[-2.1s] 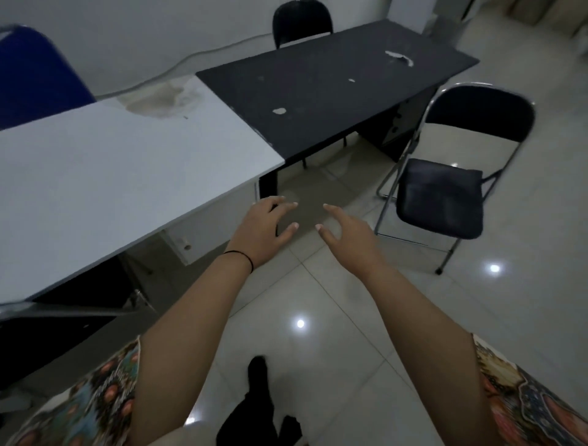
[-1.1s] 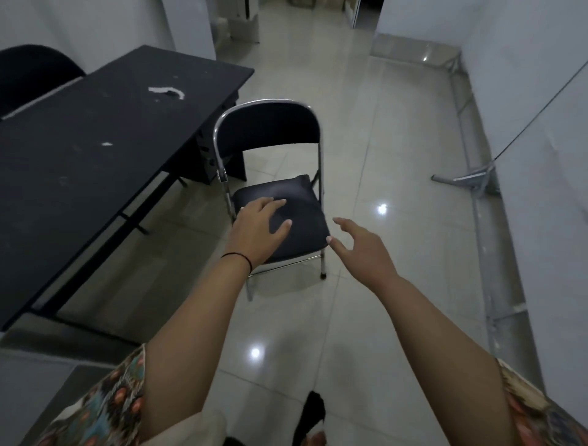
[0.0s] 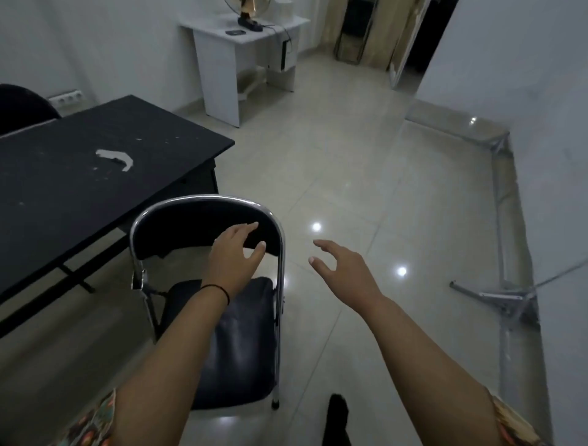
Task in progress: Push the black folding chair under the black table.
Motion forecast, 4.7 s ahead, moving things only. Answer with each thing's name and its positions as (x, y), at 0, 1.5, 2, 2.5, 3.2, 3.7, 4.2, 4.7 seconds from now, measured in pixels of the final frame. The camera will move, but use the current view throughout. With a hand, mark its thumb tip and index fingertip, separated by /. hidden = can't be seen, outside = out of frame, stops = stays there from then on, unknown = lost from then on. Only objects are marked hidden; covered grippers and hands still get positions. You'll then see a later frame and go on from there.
black folding chair with chrome frame: (223, 311) (223, 311) (223, 311) (223, 311) (223, 311) (217, 308) (218, 310) (209, 313)
left hand: (261, 241)/(256, 222) (227, 199)/(203, 198) (240, 203)/(225, 216) (245, 206)/(235, 228) (239, 202)/(240, 217) (231, 188)/(240, 212) (234, 194)/(241, 214) (233, 200)/(243, 226)
right hand: (311, 255)/(313, 238) (222, 164)/(207, 162) (193, 179)/(176, 183) (194, 195)/(183, 202) (176, 208)/(167, 220) (174, 203)/(169, 219) (173, 202)/(172, 207) (171, 204)/(171, 210)

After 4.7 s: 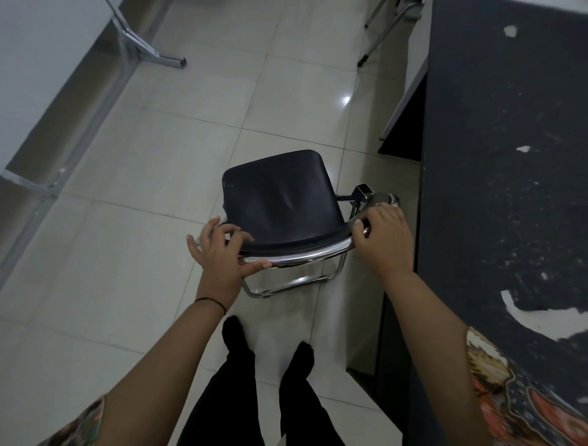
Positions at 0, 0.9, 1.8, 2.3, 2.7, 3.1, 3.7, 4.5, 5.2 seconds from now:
black folding chair with chrome frame: (287, 217) (295, 207) (286, 203) (299, 203) (309, 183) (313, 164) (315, 149) (308, 145) (330, 137)
left hand: (271, 255)/(251, 244) (243, 206)/(238, 199) (218, 205)/(218, 181) (233, 199)/(238, 171) (245, 142)/(254, 115) (244, 92)/(268, 80) (249, 72)/(279, 46) (243, 68)/(270, 58) (275, 41)/(306, 43)
right hand: (361, 221)/(363, 228) (338, 222)/(342, 233) (269, 232)/(308, 227) (276, 228)/(319, 234) (276, 178)/(313, 200) (282, 141)/(314, 169) (264, 99)/(290, 138) (249, 97)/(292, 130) (276, 75)/(298, 118)

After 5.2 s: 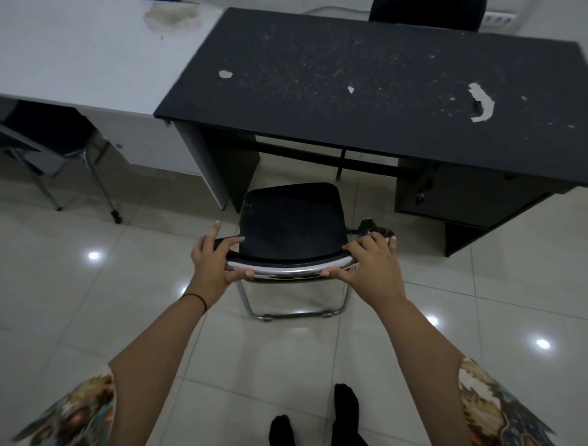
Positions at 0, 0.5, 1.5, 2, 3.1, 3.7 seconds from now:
black folding chair with chrome frame: (293, 239) (265, 221) (252, 205) (262, 178) (281, 146) (282, 139)
left hand: (257, 272)/(243, 238) (218, 244)/(215, 218) (215, 232)/(207, 211) (226, 197)/(222, 172) (245, 143)/(243, 138) (252, 132)/(250, 123)
right hand: (323, 268)/(345, 252) (281, 250)/(310, 245) (270, 237)/(303, 239) (279, 205)/(310, 205) (297, 158)/(323, 158) (301, 148)/(326, 143)

